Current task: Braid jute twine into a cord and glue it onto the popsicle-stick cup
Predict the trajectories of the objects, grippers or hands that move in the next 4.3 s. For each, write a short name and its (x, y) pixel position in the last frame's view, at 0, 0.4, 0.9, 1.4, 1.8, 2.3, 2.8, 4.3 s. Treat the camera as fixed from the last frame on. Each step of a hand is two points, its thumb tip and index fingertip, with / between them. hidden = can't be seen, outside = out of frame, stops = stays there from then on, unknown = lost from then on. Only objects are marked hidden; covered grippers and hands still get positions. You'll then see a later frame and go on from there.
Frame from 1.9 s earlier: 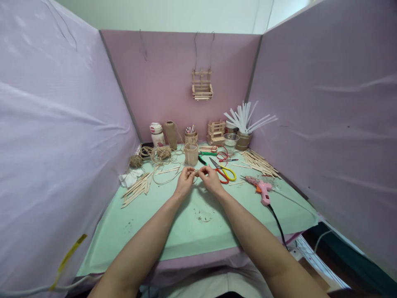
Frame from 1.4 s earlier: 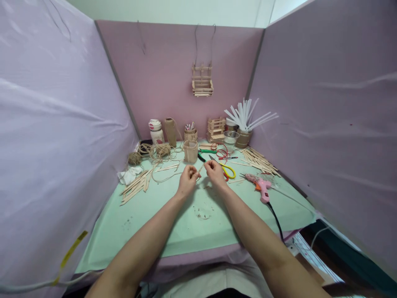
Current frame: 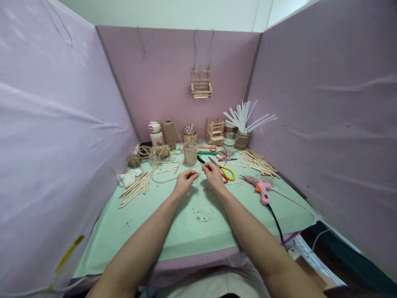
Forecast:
right hand: (202, 166)/(202, 169) (204, 167)/(202, 167) (198, 173)/(195, 170) stops

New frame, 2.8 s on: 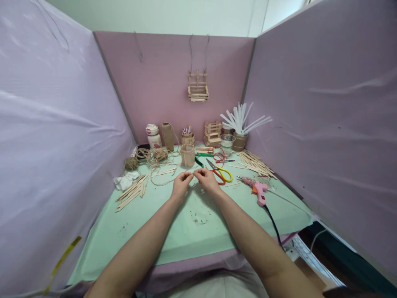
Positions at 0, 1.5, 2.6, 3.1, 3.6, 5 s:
left hand: (194, 174)/(193, 175) (193, 174)/(193, 175) (200, 179)/(199, 183) (194, 175)/(196, 175) (197, 180)/(200, 181) (194, 176)/(197, 176)
right hand: (195, 172)/(194, 175) (196, 175)/(195, 176) (202, 168)/(202, 172) (199, 167)/(200, 172) (196, 172)/(198, 173) (197, 172)/(197, 175)

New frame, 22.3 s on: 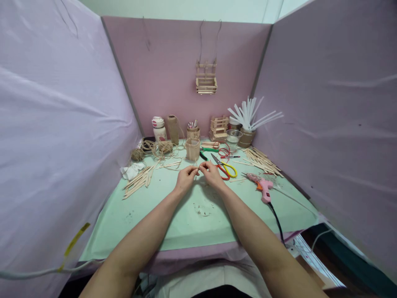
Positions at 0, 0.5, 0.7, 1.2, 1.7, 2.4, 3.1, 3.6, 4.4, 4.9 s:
right hand: (200, 166)/(200, 169) (199, 166)/(200, 170) (199, 167)/(200, 170) (199, 166)/(199, 169) (199, 167)/(197, 169) (201, 167)/(199, 168) (199, 168)/(198, 170) (200, 166)/(200, 169) (206, 160)/(204, 165) (199, 166)/(201, 168)

